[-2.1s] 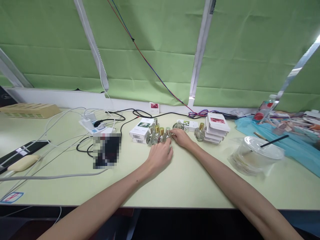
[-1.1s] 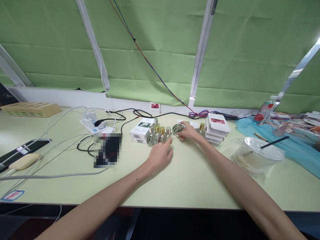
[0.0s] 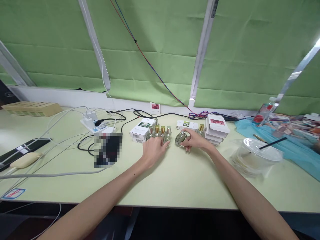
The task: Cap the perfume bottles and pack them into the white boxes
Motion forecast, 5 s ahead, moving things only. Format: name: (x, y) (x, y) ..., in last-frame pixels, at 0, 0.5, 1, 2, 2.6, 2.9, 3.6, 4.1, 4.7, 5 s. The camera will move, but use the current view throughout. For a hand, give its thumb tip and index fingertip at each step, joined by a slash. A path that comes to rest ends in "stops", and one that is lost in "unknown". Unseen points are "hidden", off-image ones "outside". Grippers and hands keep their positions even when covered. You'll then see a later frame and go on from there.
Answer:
round glass perfume bottle: (181, 138) (180, 139) (179, 140) (175, 141) stops
left hand: (168, 141)/(162, 148) (167, 141)/(159, 149) (168, 137)/(160, 146) (176, 144)/(172, 135) (175, 144)/(174, 135) stops
right hand: (178, 145)/(180, 134) (178, 146)/(180, 134) (178, 147)/(179, 135) (180, 136)/(179, 134) (180, 129)/(180, 131) (179, 130)/(179, 130) (178, 130)/(177, 131) (177, 131)/(176, 131) stops

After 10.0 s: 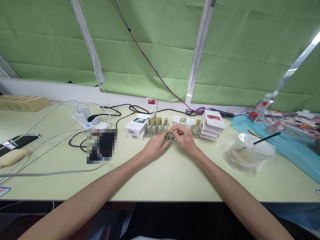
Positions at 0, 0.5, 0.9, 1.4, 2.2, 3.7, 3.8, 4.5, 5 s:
right hand: (171, 130)/(170, 132) (172, 130)/(170, 132) (171, 130)/(170, 132) (171, 130)/(170, 132) (171, 130)/(170, 130) (171, 131)/(169, 127) (171, 131)/(169, 127) (171, 132)/(170, 127) (182, 127)/(180, 123)

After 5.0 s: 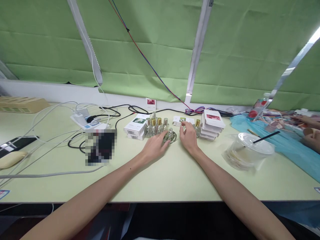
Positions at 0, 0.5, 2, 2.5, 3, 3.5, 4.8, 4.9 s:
silver perfume cap: hidden hidden (180, 130) (179, 125) (176, 122) (171, 125) (171, 128) (171, 128)
right hand: (181, 127)/(179, 123) (180, 132)/(181, 124) (182, 132)/(177, 130) (179, 125)/(179, 122) (177, 126)/(173, 120) (174, 128)/(169, 122) (171, 131)/(168, 126) (172, 131)/(168, 126)

